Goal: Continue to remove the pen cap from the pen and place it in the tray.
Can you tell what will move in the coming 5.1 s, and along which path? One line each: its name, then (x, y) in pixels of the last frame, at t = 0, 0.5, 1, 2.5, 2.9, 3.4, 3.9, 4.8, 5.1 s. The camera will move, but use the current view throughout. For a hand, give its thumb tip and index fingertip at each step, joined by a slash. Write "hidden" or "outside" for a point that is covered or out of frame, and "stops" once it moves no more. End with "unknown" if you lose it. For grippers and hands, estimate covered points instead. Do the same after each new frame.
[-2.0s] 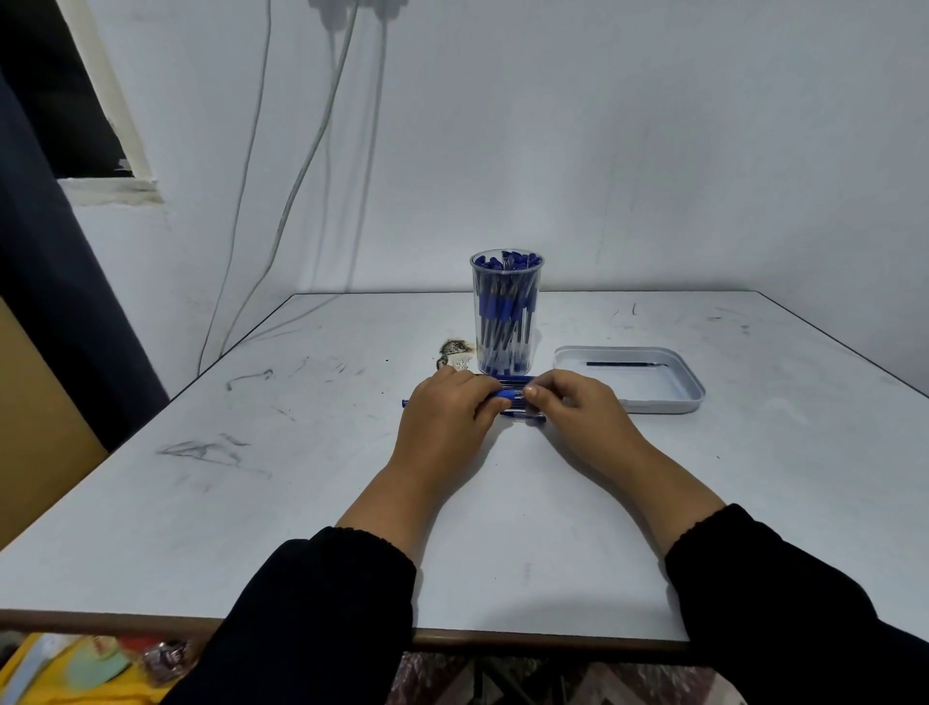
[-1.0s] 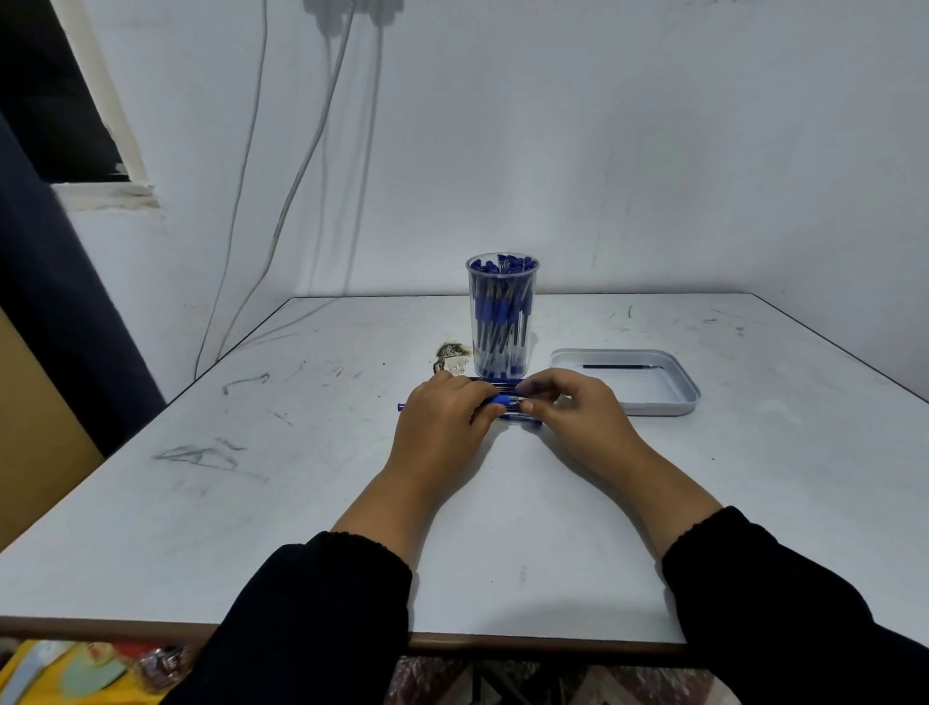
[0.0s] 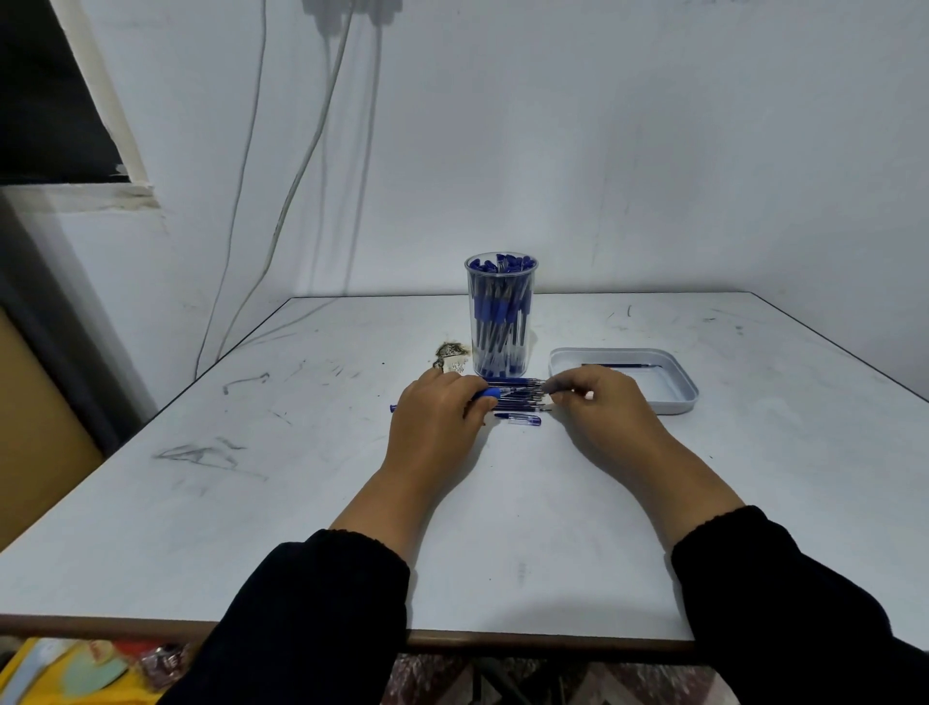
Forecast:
clear pen barrel with blue grip: (489, 392) (491, 394) (497, 399) (444, 365) (447, 367) (449, 370) (468, 382) (471, 382) (480, 383)
small silver pen tip cone: (549, 390) (549, 415) stops
blue ink refill: (523, 392) (522, 394) (527, 397) (499, 382) (500, 382) (500, 382) hidden hidden hidden
blue ink refill: (621, 365) (621, 365) (621, 365) (621, 365) (621, 365) (621, 365) (599, 364) (571, 354) (519, 376)
left hand: (487, 396)/(484, 392) (489, 396)/(484, 394) (493, 404)/(491, 398) (427, 379)/(434, 365) (428, 378)/(435, 366) (431, 383)/(438, 370) (449, 388)/(458, 384) (452, 388)/(459, 385) (461, 390)/(468, 388)
right hand: (560, 390)/(543, 389) (548, 414)/(538, 402) (538, 393)/(533, 382) (549, 376)/(541, 377) (547, 376)/(540, 377) (549, 376)/(541, 376) (613, 370)/(598, 348) (591, 349)/(582, 352) (557, 383)/(547, 379)

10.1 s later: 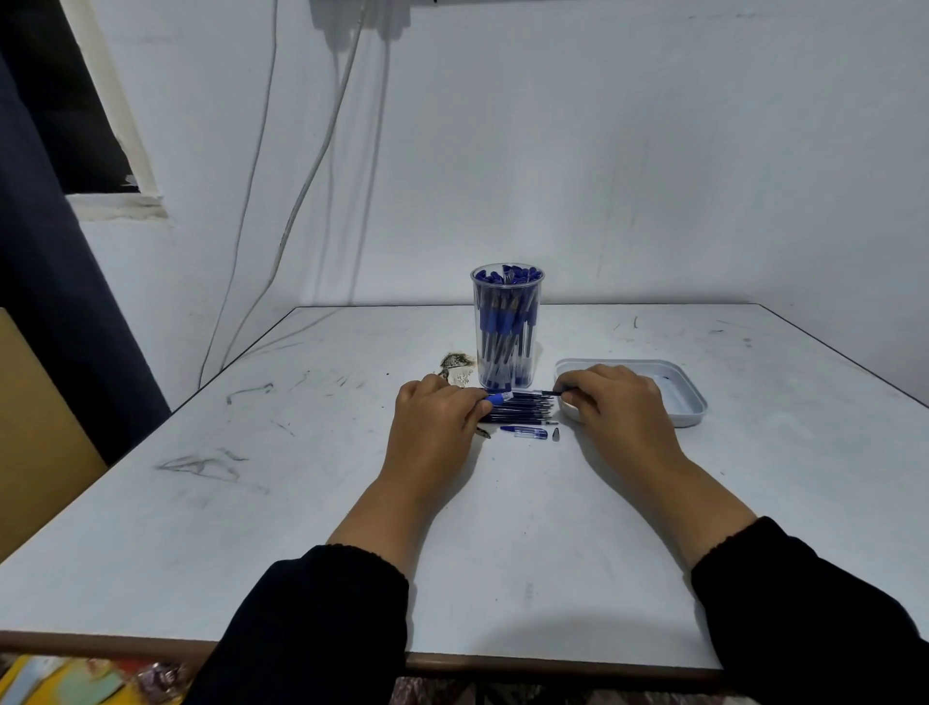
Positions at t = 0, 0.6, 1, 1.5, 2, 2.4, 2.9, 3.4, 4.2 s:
clear pen barrel with blue grip: (493, 397) (501, 407) (487, 395) (506, 407) (506, 407) (506, 406) (510, 407) (515, 410) (517, 411)
small silver pen tip cone: (556, 433) (556, 433) (556, 433) (556, 433) (555, 430) (556, 393) (535, 403) (538, 408) (536, 411)
left hand: (482, 400)/(487, 401) (490, 411)/(492, 403) (475, 400)/(477, 397) (497, 404)/(499, 405) (495, 409)/(498, 406) (496, 408)/(499, 403) (503, 408)/(504, 402) (508, 411)/(507, 402) (508, 413)/(508, 401)
right hand: (573, 393)/(557, 389) (558, 399)/(543, 396) (589, 392)/(573, 377) (553, 392)/(546, 409) (549, 420)/(544, 411) (561, 393)/(555, 387) (537, 399)/(532, 403) (545, 411)/(537, 408) (540, 389)/(536, 423)

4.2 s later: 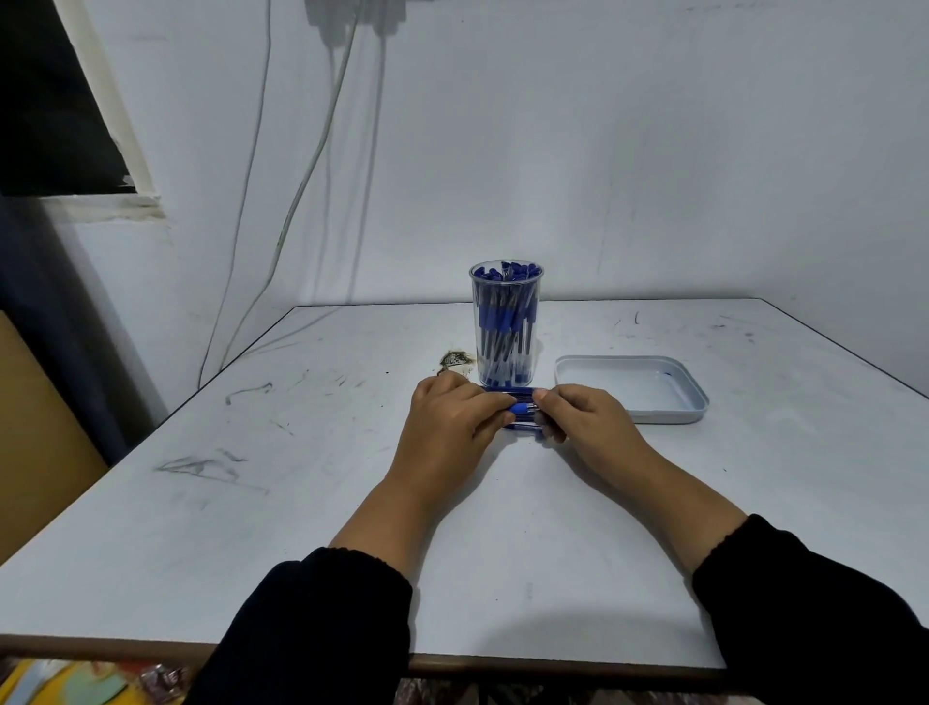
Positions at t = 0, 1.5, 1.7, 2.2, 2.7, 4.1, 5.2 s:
clear pen barrel with blue grip: (517, 408) (494, 405) (494, 406) (504, 405) stops
clear pen cap with blue clip: (525, 427) (531, 417) (535, 410) (531, 406) stops
small silver pen tip cone: (536, 408) (515, 407) (515, 406) hidden hidden hidden hidden
left hand: (508, 411)/(507, 399) (476, 408)/(486, 403) (476, 409)/(485, 403) (488, 406)/(494, 395) (491, 404)/(491, 401) (493, 394)/(495, 404) (501, 396)/(496, 399)
right hand: (540, 386)/(535, 420) (546, 413)/(536, 412) (552, 408)/(544, 405) (544, 407)/(535, 395) (545, 394)/(533, 391) (541, 410)/(534, 392) (536, 407)/(530, 393)

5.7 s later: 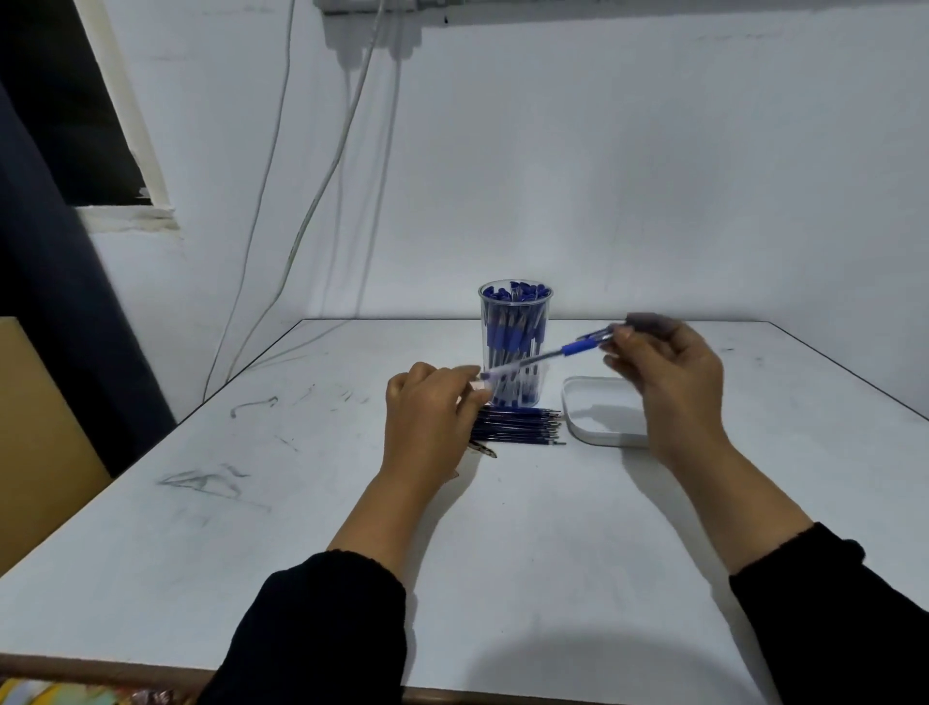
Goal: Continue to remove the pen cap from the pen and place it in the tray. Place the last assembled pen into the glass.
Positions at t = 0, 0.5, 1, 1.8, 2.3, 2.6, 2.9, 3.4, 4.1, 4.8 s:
clear pen barrel with blue grip: (549, 355) (533, 253) (506, 315) hidden hidden hidden hidden hidden hidden hidden
clear pen cap with blue clip: (599, 336) (551, 215) hidden hidden hidden hidden hidden hidden hidden hidden
left hand: (483, 386)/(477, 366) (533, 311)/(484, 286) (517, 324)/(498, 296) (501, 422)/(488, 381) (493, 421)/(486, 395) (494, 423)/(486, 394) (494, 421)/(485, 393) (495, 422)/(486, 396) (493, 424)/(482, 386) (491, 426)/(480, 380)
right hand: (619, 334)/(628, 321) (559, 200)/(549, 188) (505, 279)/(528, 311) (528, 422)/(532, 378) (527, 419)/(534, 397) (529, 419)/(533, 395) (528, 418)/(531, 395) (528, 419)/(528, 401) (514, 428)/(532, 382) (515, 427)/(531, 382)

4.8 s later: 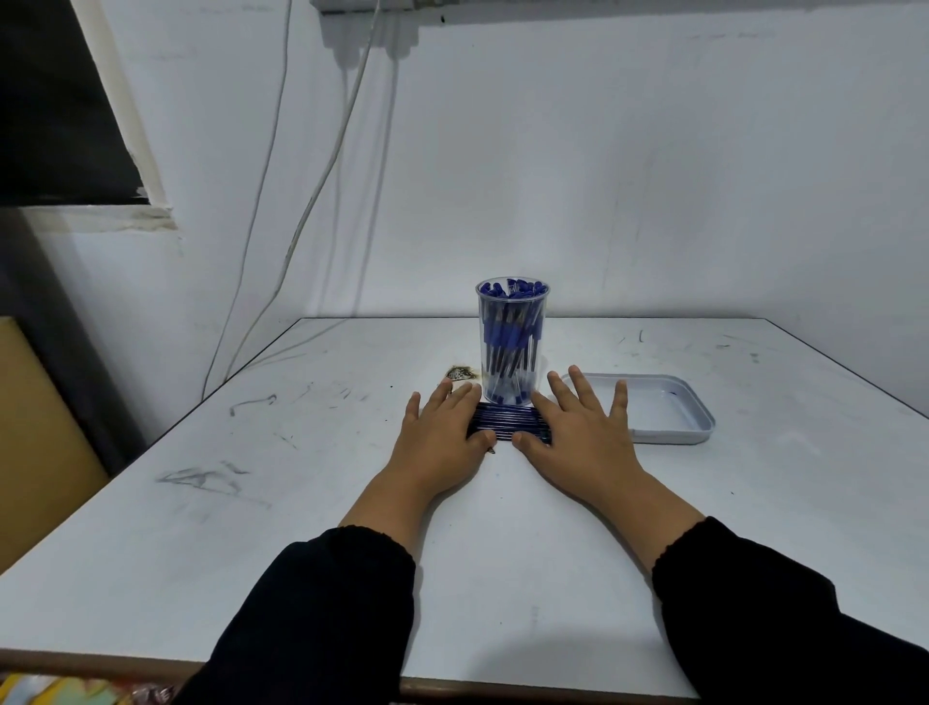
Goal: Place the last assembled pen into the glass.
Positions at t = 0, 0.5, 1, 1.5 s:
left hand: (490, 422)/(478, 377) (459, 428)/(453, 387) (457, 436)/(451, 398) (460, 439)/(454, 398)
right hand: (513, 423)/(529, 378) (578, 436)/(565, 424) (584, 431)/(567, 419) (583, 448)/(565, 432)

